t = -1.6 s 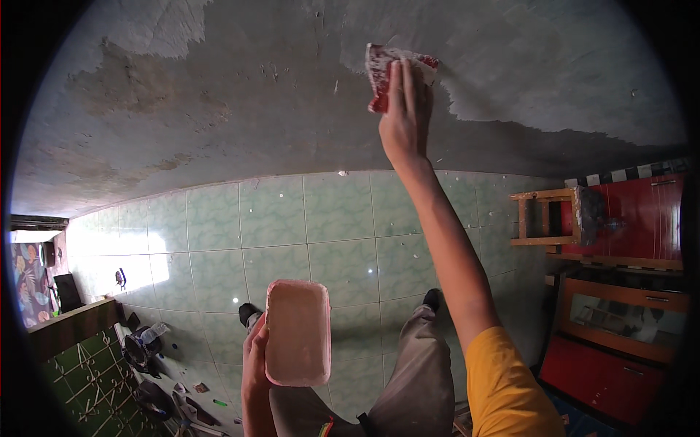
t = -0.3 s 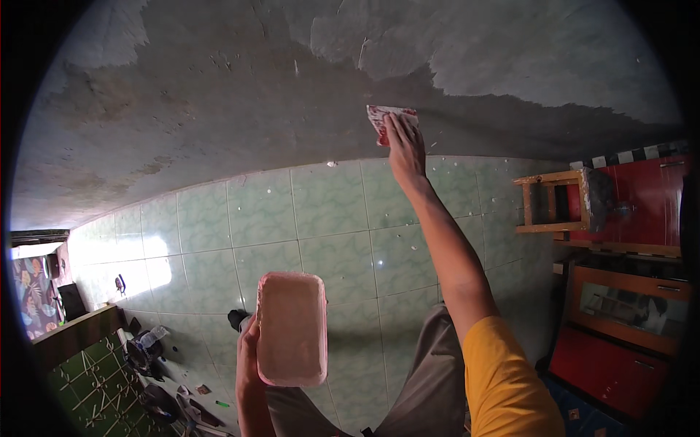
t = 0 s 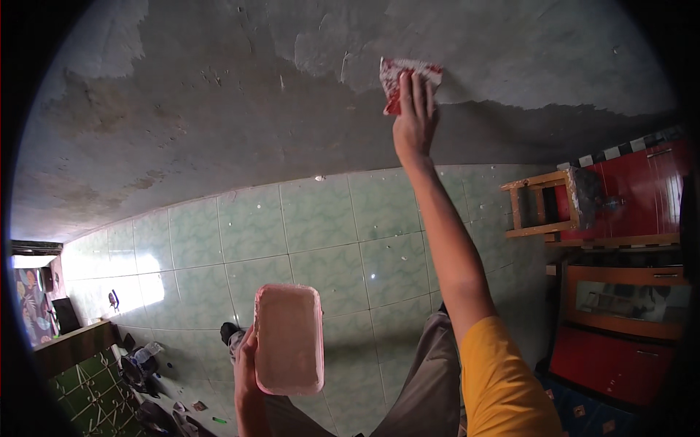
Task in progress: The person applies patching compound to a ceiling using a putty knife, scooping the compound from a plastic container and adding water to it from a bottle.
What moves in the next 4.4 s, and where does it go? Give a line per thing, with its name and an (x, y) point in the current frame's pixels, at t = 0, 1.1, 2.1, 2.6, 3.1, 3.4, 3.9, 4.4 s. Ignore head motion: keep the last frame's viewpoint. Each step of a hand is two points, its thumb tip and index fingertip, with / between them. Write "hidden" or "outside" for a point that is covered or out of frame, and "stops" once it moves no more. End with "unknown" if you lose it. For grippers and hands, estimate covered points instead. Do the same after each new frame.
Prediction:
pink plastic container: (289, 340) (285, 350) (286, 350) (255, 352) (237, 355) (231, 357) (228, 360) (265, 359)
red putty knife: (406, 83) (408, 93) (381, 114) (347, 118) (341, 120) (331, 37) (347, 50) (402, 89)
left hand: (244, 335)/(265, 319) (245, 348)/(262, 328) (242, 346)/(261, 326) (214, 347)/(236, 329) (195, 349)/(217, 332) (189, 352)/(213, 334) (184, 355)/(206, 339) (223, 353)/(243, 335)
right hand: (403, 106)/(401, 79) (405, 111)/(409, 84) (386, 130)/(382, 104) (355, 131)/(346, 107) (352, 134)/(338, 109) (342, 58)/(329, 20) (356, 67)/(351, 33) (407, 108)/(407, 78)

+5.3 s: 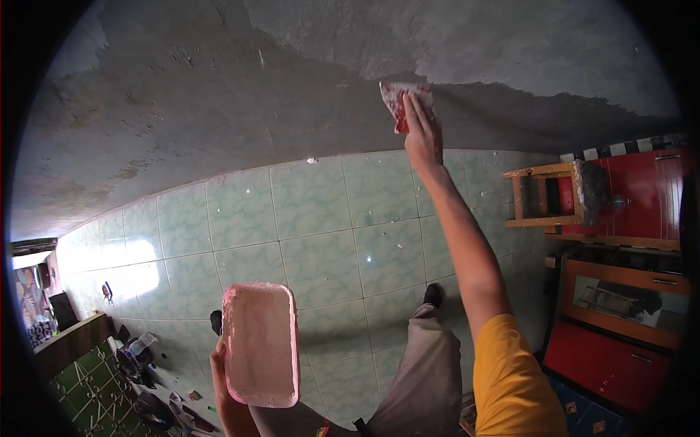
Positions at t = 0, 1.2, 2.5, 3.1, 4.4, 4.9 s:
pink plastic container: (260, 345) hidden hidden hidden (43, 309) (124, 353)
red putty knife: (402, 104) hidden hidden hidden (53, 101) outside

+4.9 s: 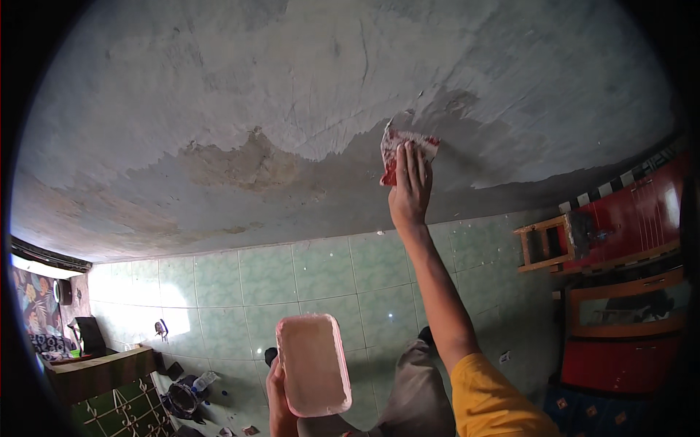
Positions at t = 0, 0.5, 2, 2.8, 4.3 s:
pink plastic container: (313, 365) (312, 382) (308, 387) (309, 390) (308, 392)
red putty knife: (402, 153) (395, 166) (366, 139) (400, 124) (451, 397)
left hand: (275, 363)/(293, 349) (278, 376)/(290, 361) (272, 386)/(287, 370) (274, 391)/(290, 372) (249, 418)/(246, 355)
right hand: (400, 173)/(401, 146) (397, 181)/(393, 158) (375, 155)/(360, 127) (405, 148)/(401, 116) (469, 407)/(478, 382)

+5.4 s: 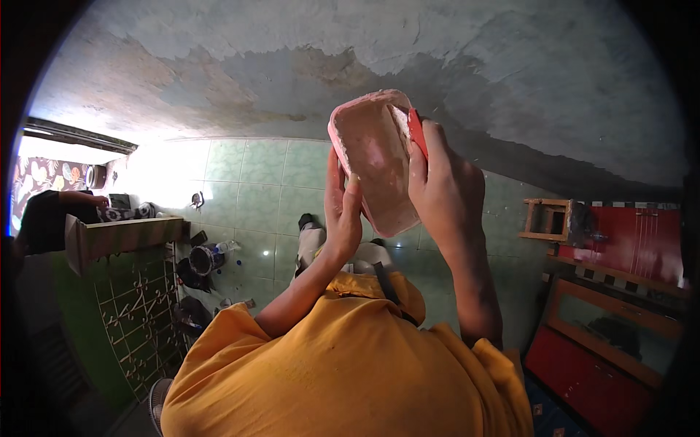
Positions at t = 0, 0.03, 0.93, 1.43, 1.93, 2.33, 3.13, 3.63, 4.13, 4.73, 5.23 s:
pink plastic container: (376, 163) (378, 161) (326, 111) (311, 100) (307, 104) (302, 106) (317, 128) (318, 130) (316, 128) (306, 118) (308, 123)
red putty knife: (410, 131) (410, 129) (335, 88) (302, 90) (299, 79) (297, 86) (326, 125) (311, 110) (306, 102) (301, 97) (332, 107)
left hand: (352, 173)/(338, 141) (358, 172)/(338, 140) (295, 119)/(301, 98) (276, 111)/(293, 88) (272, 108)/(292, 87) (268, 108)/(296, 90) (293, 119)/(308, 111) (287, 125)/(310, 113) (283, 121)/(305, 109) (274, 117)/(294, 101) (270, 114)/(286, 101)
right hand: (407, 147)/(415, 126) (410, 142)/(418, 122) (337, 96)/(345, 70) (301, 100)/(307, 84) (298, 84)/(309, 65) (299, 91)/(308, 67) (325, 130)/(340, 114) (311, 114)/(326, 100) (305, 111)/(320, 87) (304, 104)/(318, 80) (345, 97)/(356, 93)

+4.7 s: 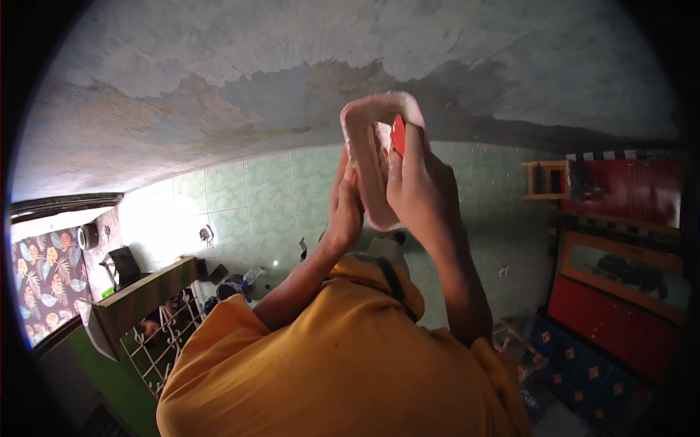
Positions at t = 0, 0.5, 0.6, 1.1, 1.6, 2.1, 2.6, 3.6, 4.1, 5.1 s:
pink plastic container: (383, 160) (384, 164) (383, 164) (404, 172) (428, 170) (427, 163) (427, 168) (410, 170) (381, 190) (363, 210)
red putty knife: (388, 143) (423, 153) (430, 159) (473, 151) (490, 136) (489, 148) (467, 145) (489, 143) (426, 198) (439, 132)
left hand: (353, 165)/(354, 136) (343, 161)/(341, 136) (342, 161)/(342, 135) (360, 164)/(361, 142) (400, 169)/(397, 151) (381, 170)/(386, 150) (382, 174)/(374, 146) (411, 136)/(370, 111) (383, 153)/(384, 155) (341, 198)/(352, 200)
right hand: (394, 152)/(404, 123) (440, 144)/(444, 136) (447, 151)/(448, 143) (487, 148)/(486, 136) (498, 144)/(496, 131) (488, 163)/(484, 143) (463, 156)/(460, 133) (494, 128)/(496, 104) (427, 184)/(420, 170) (447, 135)/(444, 127)

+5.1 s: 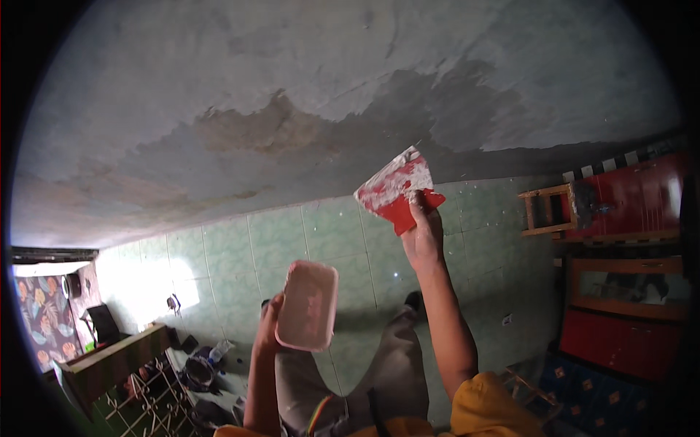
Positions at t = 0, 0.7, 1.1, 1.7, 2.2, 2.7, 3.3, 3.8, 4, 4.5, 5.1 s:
pink plastic container: (307, 306) (322, 329) (330, 326) (329, 329) (323, 333) (332, 334) (341, 327) (340, 329) (332, 331) (343, 327) (334, 331)
red putty knife: (399, 190) (414, 127) (397, 148) (388, 148) (367, 141) (426, 158) (414, 138) (399, 150) (423, 148) (413, 156) (416, 154)
left hand: (275, 294)/(295, 291) (294, 320)/(308, 312) (301, 318)/(313, 309) (299, 322)/(311, 311) (294, 324)/(306, 313) (300, 325)/(315, 315) (313, 320)/(324, 309) (310, 320)/(323, 311) (304, 322)/(319, 315) (315, 317)/(329, 310) (305, 324)/(317, 316)
right hand: (412, 194)/(408, 181) (417, 144)/(423, 120) (407, 158)/(406, 136) (396, 160)/(389, 139) (379, 149)/(370, 129) (433, 158)/(426, 154) (412, 153)/(412, 131) (407, 159)/(402, 140) (426, 165)/(429, 141) (424, 168)/(419, 149) (423, 168)/(422, 147)

